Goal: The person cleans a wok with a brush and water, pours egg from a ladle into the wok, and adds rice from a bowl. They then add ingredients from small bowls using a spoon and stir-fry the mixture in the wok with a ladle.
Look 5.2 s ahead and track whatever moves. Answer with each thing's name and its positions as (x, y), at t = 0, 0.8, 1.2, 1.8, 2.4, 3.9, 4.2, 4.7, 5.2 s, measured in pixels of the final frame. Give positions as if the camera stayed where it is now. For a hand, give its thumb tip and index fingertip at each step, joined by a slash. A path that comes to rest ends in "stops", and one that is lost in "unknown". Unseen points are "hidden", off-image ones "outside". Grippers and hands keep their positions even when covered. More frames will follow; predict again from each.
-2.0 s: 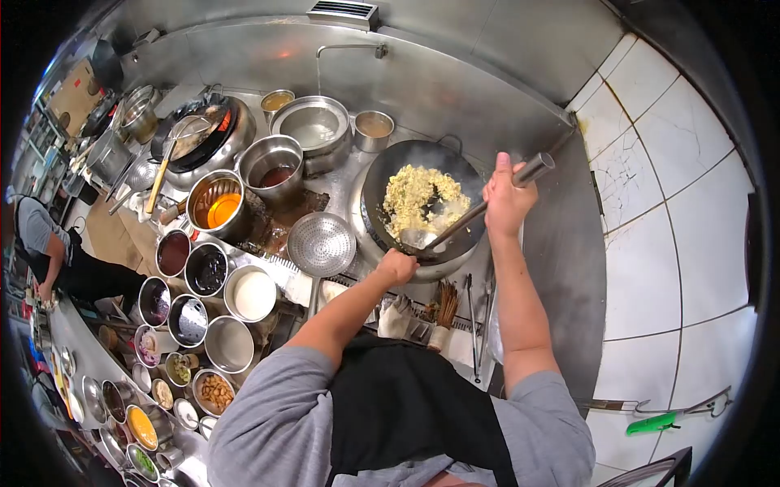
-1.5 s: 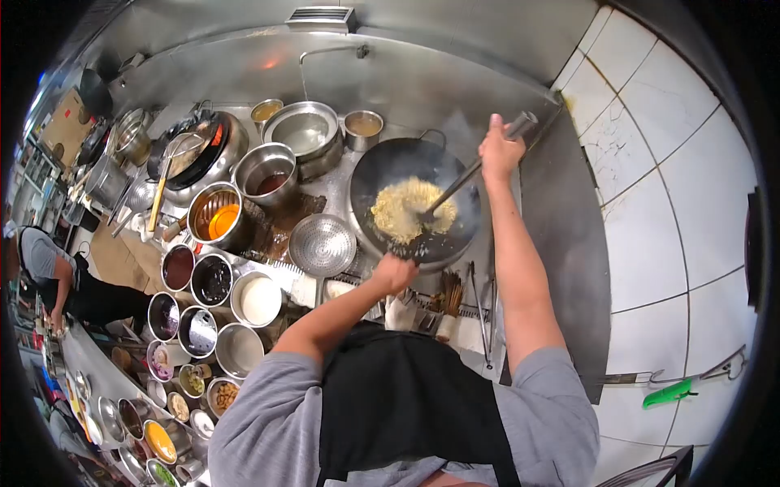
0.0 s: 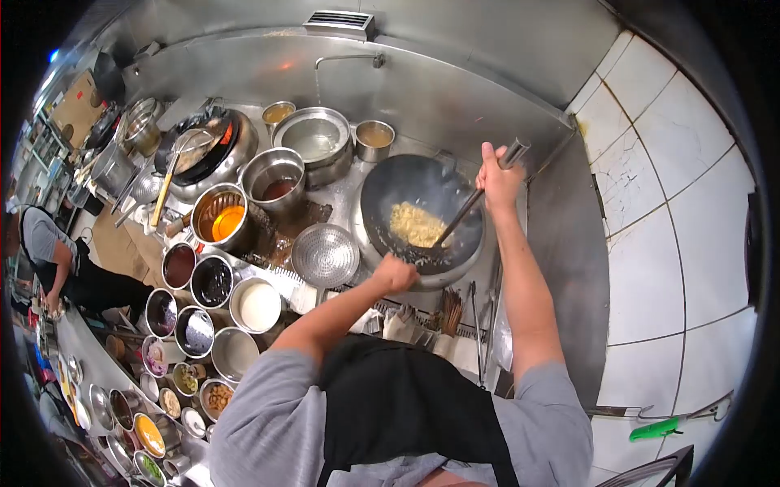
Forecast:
black wok: (422, 214) (426, 209) (426, 210) (424, 210) (424, 210) (422, 212) (408, 261) (414, 244) (421, 228)
long steel ladle: (467, 205) (478, 190) (477, 191) (488, 194) (491, 177) (470, 222) (476, 201) (477, 217) (466, 207)
egg fried rice: (417, 225) (423, 217) (427, 215) (423, 214) (423, 215) (418, 215) (412, 248) (415, 228) (415, 229)
left hand: (416, 278)/(407, 278) (411, 278)/(411, 275) (410, 278)/(411, 274) (411, 277)/(411, 274) (407, 280)/(409, 275) (416, 278)/(411, 277) (420, 333)/(413, 329) (420, 313)/(409, 310) (424, 290)/(413, 288)
right hand: (486, 147)/(495, 164) (514, 155)/(510, 175) (522, 151)/(517, 170) (533, 158)/(529, 176) (546, 140)/(538, 155) (502, 166)/(503, 190) (519, 126)/(521, 142) (509, 136)/(509, 154) (496, 142)/(496, 161)

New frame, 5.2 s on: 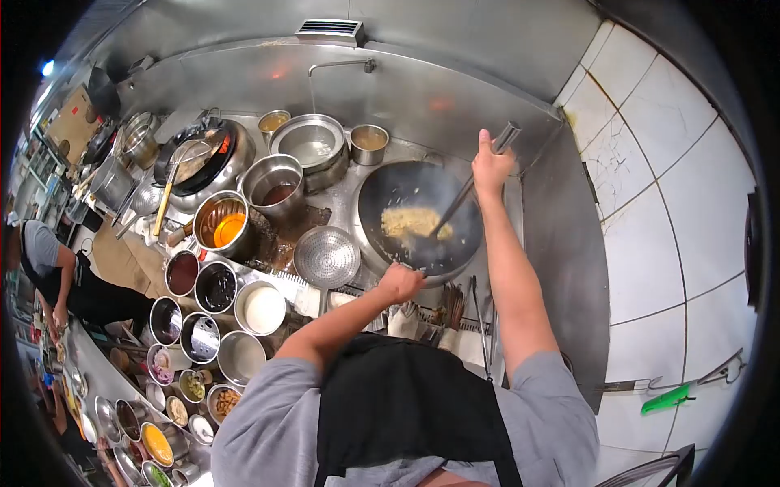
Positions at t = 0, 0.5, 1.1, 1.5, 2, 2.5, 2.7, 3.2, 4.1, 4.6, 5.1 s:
black wok: (419, 219) (422, 205) (424, 205) (424, 205) (424, 205) (424, 205) (424, 205) (419, 204) (409, 252) (414, 224) (417, 218)
long steel ladle: (461, 197) (464, 201) (473, 190) (438, 208) (439, 211) (472, 202) (457, 201) (428, 209) (472, 204) (459, 207) (460, 188)
egg fried rice: (413, 223) (420, 210) (424, 206) (423, 203) (422, 198) (421, 201) (420, 203) (415, 207) (406, 246) (412, 228) (415, 213)
left hand: (426, 283)/(414, 282) (417, 281)/(412, 269) (409, 295)/(418, 261) (411, 292)/(419, 261) (410, 283)/(417, 259) (411, 278)/(412, 259) (412, 283)/(414, 264) (411, 278)/(411, 261) (422, 321)/(417, 317) (423, 284)/(414, 281) (413, 287)/(404, 285)
right hand: (486, 133)/(487, 151) (480, 147)/(486, 168) (492, 144)/(491, 161) (452, 172)/(456, 190) (461, 171)/(463, 193) (504, 168)/(504, 188) (476, 161)/(479, 179) (462, 168)/(462, 186) (504, 119)/(510, 137) (483, 137)/(489, 152) (489, 133)/(492, 153)

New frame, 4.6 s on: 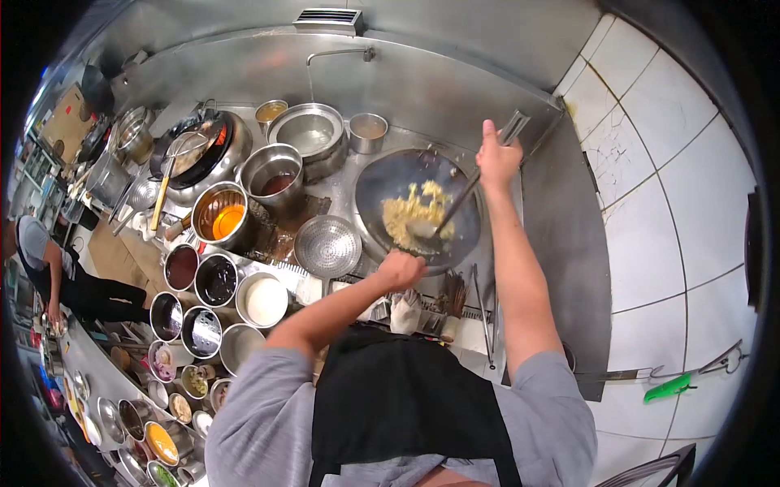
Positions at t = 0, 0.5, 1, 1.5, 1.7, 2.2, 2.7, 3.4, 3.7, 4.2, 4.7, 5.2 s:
black wok: (417, 212) (420, 205) (414, 218) (424, 192) (424, 192) (424, 192) (428, 194) (415, 204) (409, 205) (419, 207) (418, 221) (420, 212)
long steel ladle: (463, 195) (464, 176) (479, 167) (459, 188) (469, 183) (475, 183) (487, 187) (451, 189) (449, 197) (446, 187) (478, 170) (462, 210)
egg fried rice: (416, 215) (418, 200) (422, 186) (430, 195) (439, 189) (456, 191) (440, 197) (406, 213) (398, 208) (408, 204) (424, 202) (428, 185)
left hand: (427, 272)/(417, 269) (416, 275)/(406, 273) (410, 295)/(401, 295) (409, 282)/(417, 252) (410, 283)/(417, 249) (413, 281)/(416, 247) (418, 264)/(413, 257) (414, 274)/(407, 271) (413, 273)/(403, 273) (418, 273)/(407, 273) (421, 305)/(410, 303) (428, 287)/(418, 286)
right hand: (488, 124)/(493, 139) (493, 121)/(495, 140) (511, 111)/(511, 132) (466, 163)/(470, 176) (469, 153)/(475, 169) (496, 141)/(497, 159) (522, 154)/(521, 171) (487, 122)/(492, 141) (485, 120)/(491, 138) (482, 123)/(486, 140) (508, 117)/(511, 135) (456, 261)/(455, 257)

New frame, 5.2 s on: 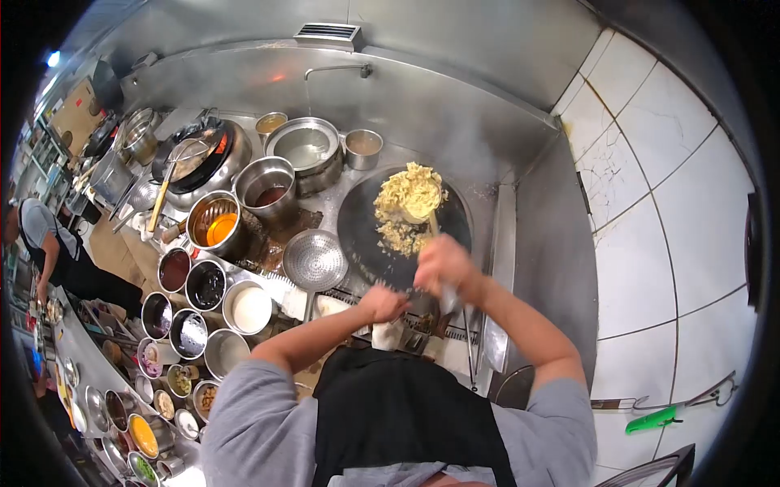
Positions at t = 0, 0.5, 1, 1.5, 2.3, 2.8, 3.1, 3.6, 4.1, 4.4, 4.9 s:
black wok: (405, 231) (411, 216) (411, 216) (411, 221) (409, 227) (404, 231) (405, 243) (409, 227) (404, 239) (406, 240) (421, 224)
long steel ladle: (434, 231) (429, 275) (460, 260) (416, 270) (443, 275) (457, 314) (441, 268) (451, 281) (454, 313) (447, 278) (492, 259)
white cloth: (386, 335) (388, 329) (387, 319) (385, 286) (386, 303) (392, 301) (381, 330) (391, 294) (398, 305) (383, 329) (383, 319)
egg fried rice: (408, 205) (406, 213) (409, 217) (411, 227) (417, 218) (402, 237) (414, 211) (403, 226) (398, 232) (412, 211) (416, 205)
left hand: (408, 306)/(399, 304) (393, 338)/(382, 309) (379, 304)/(382, 301) (380, 261)/(386, 268) (386, 289)/(391, 287) (386, 280)/(389, 282) (383, 310)/(387, 303) (386, 281)/(389, 280) (395, 281)/(395, 283) (384, 314)/(389, 305) (388, 300)/(390, 289)
right hand: (426, 283)/(424, 278) (432, 340)/(431, 324) (467, 310)/(472, 290) (437, 324)/(439, 304) (463, 337)/(466, 316) (492, 380)/(488, 361) (460, 334)/(463, 313) (475, 341)/(475, 319) (492, 378)/(488, 357) (465, 345)/(469, 323) (480, 330)/(497, 308)

